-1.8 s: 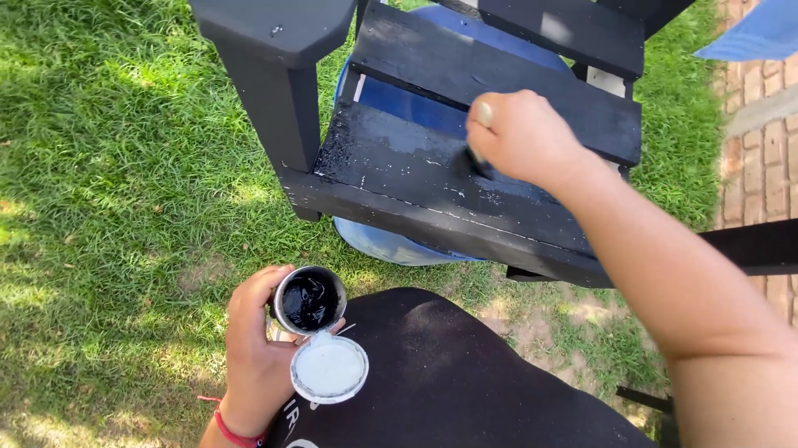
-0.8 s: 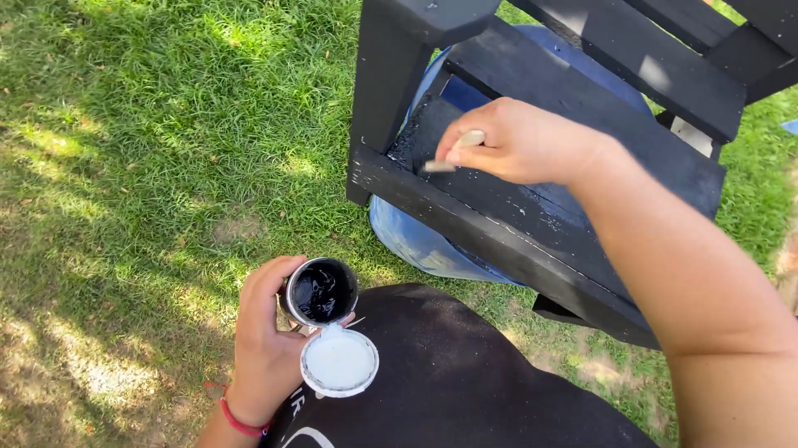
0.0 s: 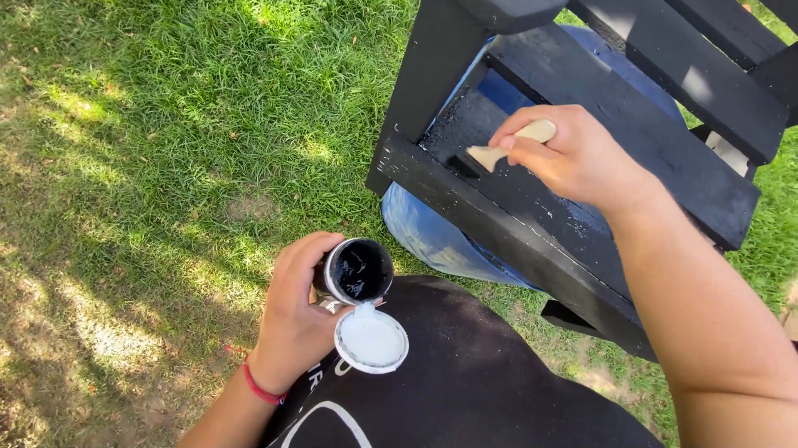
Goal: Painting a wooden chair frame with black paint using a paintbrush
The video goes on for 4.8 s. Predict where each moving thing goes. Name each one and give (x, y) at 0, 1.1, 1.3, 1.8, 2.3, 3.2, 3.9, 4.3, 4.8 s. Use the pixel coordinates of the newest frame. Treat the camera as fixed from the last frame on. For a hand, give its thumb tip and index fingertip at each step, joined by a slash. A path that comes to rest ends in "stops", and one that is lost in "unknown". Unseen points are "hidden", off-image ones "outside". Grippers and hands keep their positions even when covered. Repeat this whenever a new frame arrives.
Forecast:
wooden-handled paintbrush: (499, 151) (511, 145) (512, 170) (507, 152) (495, 150) (491, 164) (496, 146) (496, 162) (489, 153)
black paint jar with hinged white lid: (354, 275) (364, 268) (359, 267) (364, 269) (341, 281) (338, 291) (339, 293) (344, 289) (350, 282)
left hand: (378, 302)/(342, 240) (384, 300)/(357, 234) (380, 298)/(352, 235) (385, 299)/(355, 235) (367, 313)/(331, 250) (363, 324)/(328, 259) (365, 322)/(328, 260) (368, 319)/(334, 257) (375, 314)/(343, 250)
right hand: (509, 140)/(495, 154) (524, 151)/(505, 152) (513, 197)/(507, 186) (509, 162)/(494, 154) (497, 163)/(479, 160) (494, 164)/(482, 179) (502, 148)/(485, 160) (505, 162)/(482, 184) (491, 151)/(474, 167)

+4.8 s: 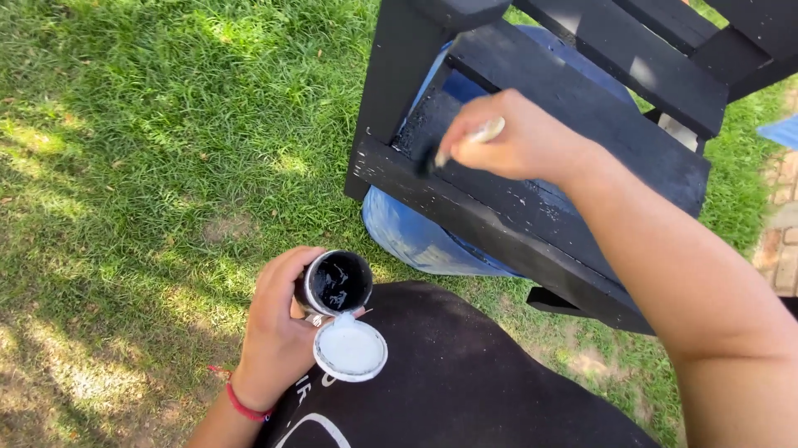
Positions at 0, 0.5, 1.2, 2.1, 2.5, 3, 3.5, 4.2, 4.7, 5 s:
wooden-handled paintbrush: (456, 147) (483, 111) (623, 309) (599, 373) (598, 342) (580, 301) (649, 269) (709, 218) (559, 161) (520, 152)
black paint jar with hinged white lid: (334, 285) (377, 272) (439, 233) (503, 234) (527, 235) (536, 238) (516, 209) (456, 184) (319, 212) (308, 219)
left hand: (363, 314)/(325, 255) (396, 304)/(374, 242) (450, 258)/(433, 197) (504, 224)/(502, 186) (526, 249)/(517, 192) (529, 242)/(525, 209) (511, 224)/(511, 171) (469, 207)/(447, 155) (360, 235)/(302, 179) (352, 243)/(286, 186)
right hand: (459, 145)/(444, 162) (479, 116)/(469, 117) (640, 359)/(620, 303) (602, 447)/(616, 397) (572, 353)/(594, 323) (551, 300)/(575, 267) (659, 269)/(643, 251) (765, 232)/(727, 217) (571, 164)/(558, 154) (538, 151)/(517, 155)

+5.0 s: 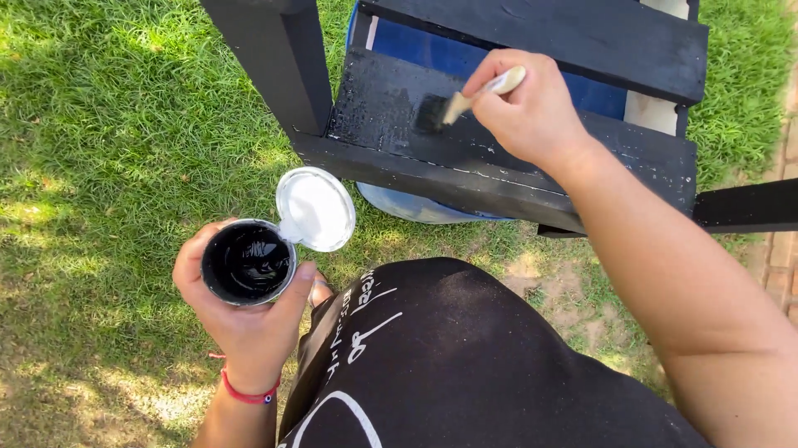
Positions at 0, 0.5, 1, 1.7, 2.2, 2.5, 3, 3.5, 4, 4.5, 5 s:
wooden-handled paintbrush: (469, 100) (432, 78) (428, 75) (533, 104) (552, 105) (551, 79) (459, 111) (558, 124) (613, 143) (642, 131) (712, 147)
black paint jar with hinged white lid: (248, 263) (243, 281) (254, 279) (295, 269) (295, 259) (304, 257) (276, 273) (285, 265) (315, 252) (353, 245) (381, 249)
left hand: (308, 267)/(207, 239) (304, 279)/(207, 252) (316, 281)/(220, 252) (345, 280)/(264, 238) (348, 272)/(270, 228) (351, 271)/(276, 225) (335, 280)/(247, 243) (342, 274)/(257, 234) (367, 264)/(299, 213) (395, 265)/(350, 210) (418, 277)/(384, 212)
right hand: (488, 92)/(467, 105) (442, 73)/(433, 88) (442, 67)/(429, 81) (537, 99)/(543, 117) (556, 101)/(564, 121) (552, 64)/(547, 78) (456, 111)/(476, 119) (562, 131)/(563, 143) (615, 147)/(611, 157) (659, 124)/(629, 130) (715, 149)/(706, 159)

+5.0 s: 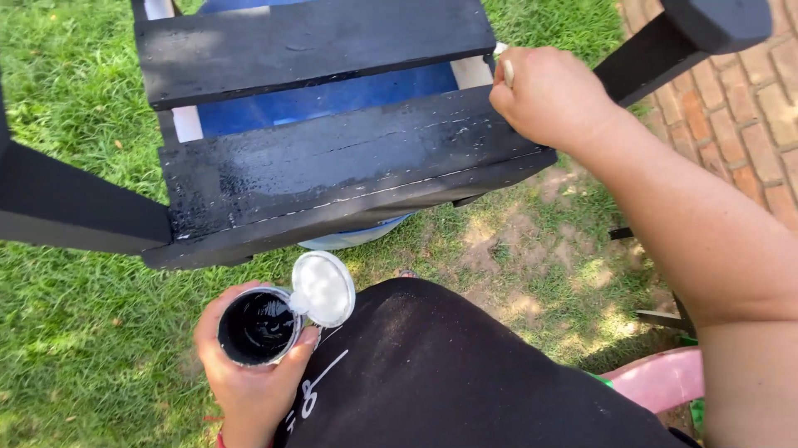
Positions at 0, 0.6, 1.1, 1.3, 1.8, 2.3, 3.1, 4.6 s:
wooden-handled paintbrush: (506, 87) (508, 104) (457, 106) (491, 110) (484, 94) (427, 97) (421, 96) (494, 61)
black paint jar with hinged white lid: (259, 326) (250, 325) (244, 316) (255, 314) (268, 306) (264, 306) (259, 307) (255, 310)
left hand: (312, 329)/(243, 292) (300, 333)/(233, 288) (288, 334)/(233, 279) (298, 329)/(245, 275) (314, 323)/(255, 270) (309, 321)/(251, 271) (304, 322)/(242, 274) (299, 325)/(242, 274)
right hand: (507, 88)/(509, 97) (505, 98)/(503, 115) (475, 85)/(454, 98) (493, 98)/(490, 112) (489, 82)/(480, 110) (417, 70)/(429, 112) (409, 88)/(435, 98) (499, 50)/(506, 58)

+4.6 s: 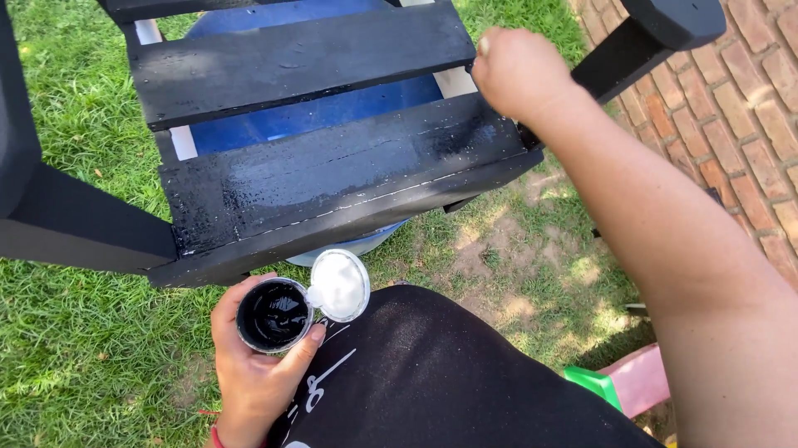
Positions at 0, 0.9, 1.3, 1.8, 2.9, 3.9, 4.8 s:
wooden-handled paintbrush: (484, 68) (396, 76) (429, 87) (435, 100) (468, 118) (480, 99) (478, 72)
black paint jar with hinged white lid: (274, 316) (264, 324) (262, 327) (276, 318) (275, 306) (296, 290) (294, 291)
left hand: (319, 329)/(260, 282) (310, 337)/(243, 294) (309, 340)/(246, 295) (321, 329)/(255, 286) (317, 319)/(263, 274) (333, 312)/(290, 261) (336, 310)/(288, 258)
right hand: (488, 59)/(494, 66) (399, 70)/(390, 79) (427, 92)/(423, 97) (430, 95)/(425, 106) (468, 121)/(461, 116) (470, 89)/(482, 121) (487, 67)/(499, 83)

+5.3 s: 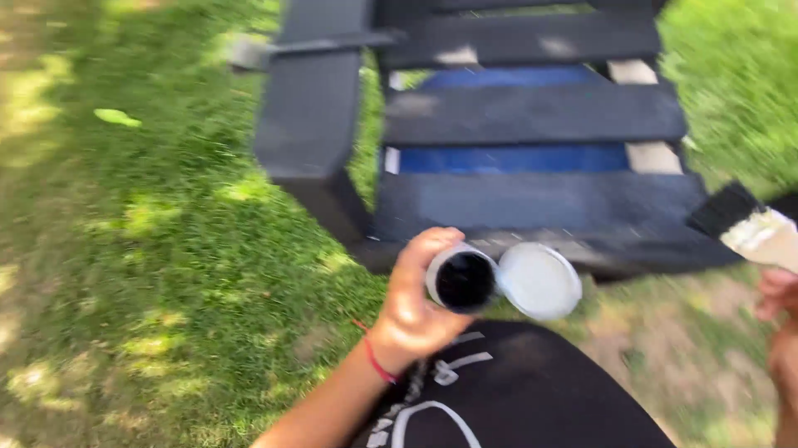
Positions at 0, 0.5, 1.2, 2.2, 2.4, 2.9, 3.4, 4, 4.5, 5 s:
wooden-handled paintbrush: (696, 253) (686, 438) (670, 427) (635, 368) (620, 347) (712, 303) outside (730, 197) (719, 185) (750, 171)
black paint jar with hinged white lid: (460, 277) (531, 288) (529, 302) (552, 301) (554, 302) (543, 263) (535, 239) (477, 283) (464, 292) (460, 295)
left hand: (487, 300)/(457, 246) (546, 293)/(509, 261) (527, 278)/(502, 263) (545, 293)/(524, 265) (546, 290)/(526, 264) (551, 272)/(524, 229) (557, 240)/(529, 214) (498, 298)/(462, 252) (484, 307)/(448, 256) (483, 307)/(444, 259)

